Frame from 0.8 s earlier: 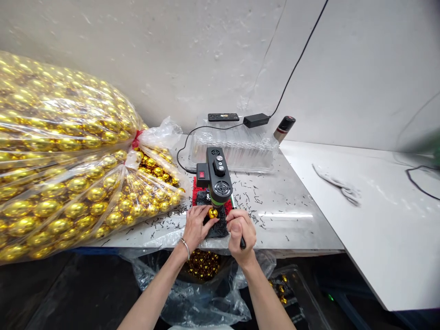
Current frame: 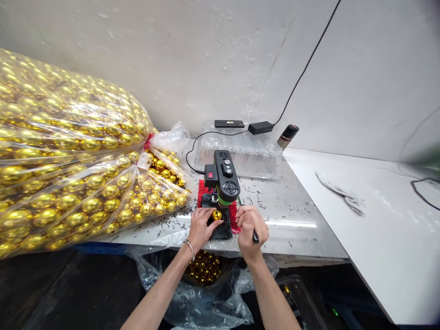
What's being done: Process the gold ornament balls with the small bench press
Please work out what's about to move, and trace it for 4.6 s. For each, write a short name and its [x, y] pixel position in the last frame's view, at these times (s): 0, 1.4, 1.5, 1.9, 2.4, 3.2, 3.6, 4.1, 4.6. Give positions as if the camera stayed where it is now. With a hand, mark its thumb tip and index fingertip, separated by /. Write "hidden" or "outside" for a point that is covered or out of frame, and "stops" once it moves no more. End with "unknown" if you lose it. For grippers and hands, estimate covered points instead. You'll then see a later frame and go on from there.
press lever with black handle: [254, 235] [249, 236] [249, 235] [248, 235] [251, 235] [250, 237] [249, 239] [242, 241] [245, 241]
gold ornament ball: hidden hidden hidden [177, 177] [195, 207] [213, 214] [217, 215] stops
gold ornament ball: hidden hidden hidden [168, 183] [186, 220] hidden hidden hidden hidden
left hand: [220, 219]/[217, 210] [189, 180]/[185, 177] [190, 177]/[185, 176] [179, 170]/[179, 174] [193, 204]/[198, 203] [216, 217]/[214, 207] [220, 219]/[217, 211] stops
right hand: [246, 216]/[238, 229] [243, 218]/[235, 230] [243, 218]/[235, 230] [243, 218]/[236, 230] [244, 218]/[237, 230] [243, 219]/[237, 233] [241, 221]/[235, 232] [239, 230]/[230, 234] [242, 224]/[234, 234]

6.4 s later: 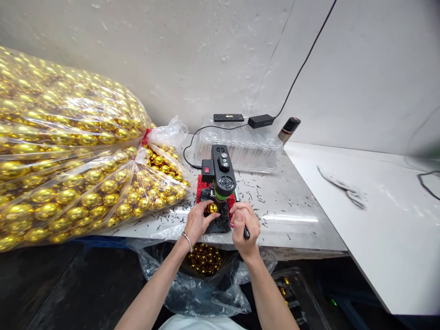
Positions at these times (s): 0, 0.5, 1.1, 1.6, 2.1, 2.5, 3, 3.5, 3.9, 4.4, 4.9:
gold ornament ball: hidden hidden hidden hidden hidden hidden hidden hidden hidden [185, 190] [208, 205]
left hand: [217, 213]/[214, 203] [217, 211]/[214, 202] [216, 213]/[215, 203] [218, 214]/[217, 205] [220, 214]/[218, 206] [220, 213]/[218, 204] [210, 260]/[212, 244] [186, 187]/[185, 185] [191, 188]/[186, 186] [182, 189]/[185, 189] [212, 207]/[211, 200]
right hand: [238, 213]/[232, 225] [237, 215]/[231, 225] [237, 216]/[231, 225] [237, 217]/[230, 225] [237, 224]/[229, 228] [239, 216]/[232, 227] stops

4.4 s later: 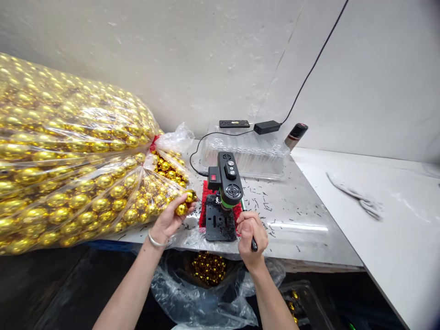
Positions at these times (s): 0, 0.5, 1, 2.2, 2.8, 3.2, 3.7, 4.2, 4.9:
press lever with black handle: [253, 242] [251, 242] [251, 243] [240, 241] [256, 240] [254, 241] [255, 242] [254, 243] [241, 243]
gold ornament ball: [190, 196] [212, 212] [216, 219] [221, 218] [220, 278] hidden hidden hidden hidden
gold ornament ball: [181, 209] hidden hidden hidden [206, 291] [209, 243] [214, 213] [220, 218] [221, 217]
left hand: [187, 196]/[190, 195] [217, 214]/[216, 207] [219, 223]/[218, 214] [224, 222]/[221, 217] [223, 272]/[219, 283] [215, 248]/[216, 238] [219, 216]/[216, 207] [224, 223]/[222, 213] [225, 222]/[222, 212]
right hand: [245, 223]/[239, 235] [245, 223]/[239, 236] [244, 225]/[238, 236] [237, 233]/[231, 236] [248, 219]/[240, 234] [247, 220]/[240, 233] [246, 222]/[240, 235] [245, 223]/[238, 234] [239, 234]/[232, 237]

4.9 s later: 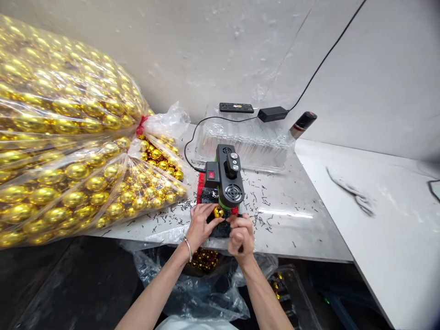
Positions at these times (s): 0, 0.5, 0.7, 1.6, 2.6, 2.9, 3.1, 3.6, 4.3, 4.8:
press lever with black handle: [241, 246] [266, 249] [261, 248] [257, 249] [258, 249] [257, 250] [257, 249] [256, 249] [267, 245] [257, 251]
gold ornament ball: [219, 213] [215, 241] [212, 260] hidden hidden hidden hidden hidden hidden hidden
gold ornament ball: hidden hidden hidden [175, 165] [197, 209] [194, 209] [194, 209] [203, 210] [214, 210] [218, 213]
left hand: [222, 218]/[219, 207] [218, 248]/[218, 229] [214, 266]/[215, 248] [184, 167]/[178, 161] [195, 203]/[199, 203] [190, 200]/[198, 199] [192, 205]/[197, 202] [207, 207]/[203, 202] [217, 214]/[214, 203] [222, 219]/[219, 208]
right hand: [239, 236]/[230, 238] [258, 220]/[247, 237] [253, 223]/[243, 239] [250, 226]/[241, 240] [250, 227]/[241, 241] [250, 226]/[240, 240] [250, 226]/[240, 240] [249, 226]/[241, 241] [256, 219]/[248, 236] [248, 229]/[240, 240]

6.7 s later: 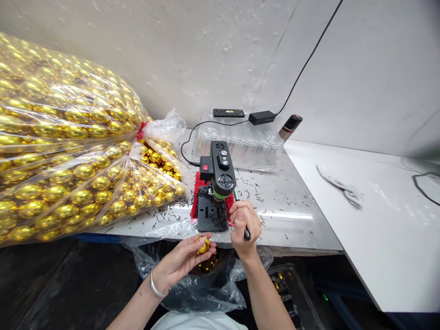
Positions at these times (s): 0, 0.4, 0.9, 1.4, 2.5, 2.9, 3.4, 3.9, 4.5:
gold ornament ball: [203, 245] [204, 208] [210, 206] [214, 208] [209, 250] hidden hidden hidden hidden
gold ornament ball: hidden hidden hidden hidden hidden hidden [179, 173] [188, 199] [210, 206]
left hand: [208, 240]/[212, 236] [208, 207]/[206, 203] [214, 208]/[211, 200] [217, 212]/[215, 203] [212, 258]/[212, 239] [178, 174]/[178, 174] [185, 175]/[179, 176] [189, 200]/[193, 197] [214, 208]/[213, 201]

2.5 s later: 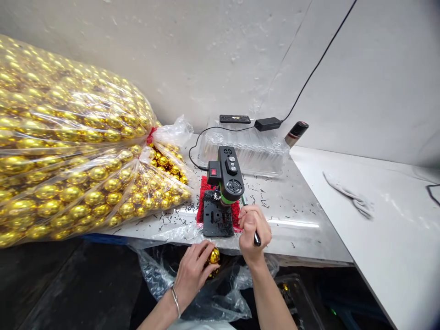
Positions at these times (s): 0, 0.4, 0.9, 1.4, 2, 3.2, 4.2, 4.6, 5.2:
press lever with black handle: [256, 237] [253, 238] [252, 238] [253, 238] [252, 239] [251, 240] [244, 242] [251, 242] [254, 238]
gold ornament ball: hidden hidden [185, 177] [195, 204] [215, 211] [215, 211] [220, 214] [219, 213] hidden
gold ornament ball: hidden hidden hidden [184, 219] hidden hidden hidden hidden [194, 278]
left hand: [217, 264]/[218, 244] [185, 178]/[184, 178] [191, 179]/[185, 180] [196, 204]/[199, 202] [219, 213]/[218, 206] [217, 214]/[217, 206] [222, 217]/[220, 210] [223, 217]/[221, 208] [204, 261]/[205, 265]
right hand: [249, 216]/[241, 231] [247, 218]/[240, 232] [247, 219]/[239, 232] [246, 219]/[239, 231] [246, 219]/[240, 232] [243, 221]/[237, 232] [242, 229]/[233, 232] [246, 221]/[238, 233] [247, 219]/[239, 232]

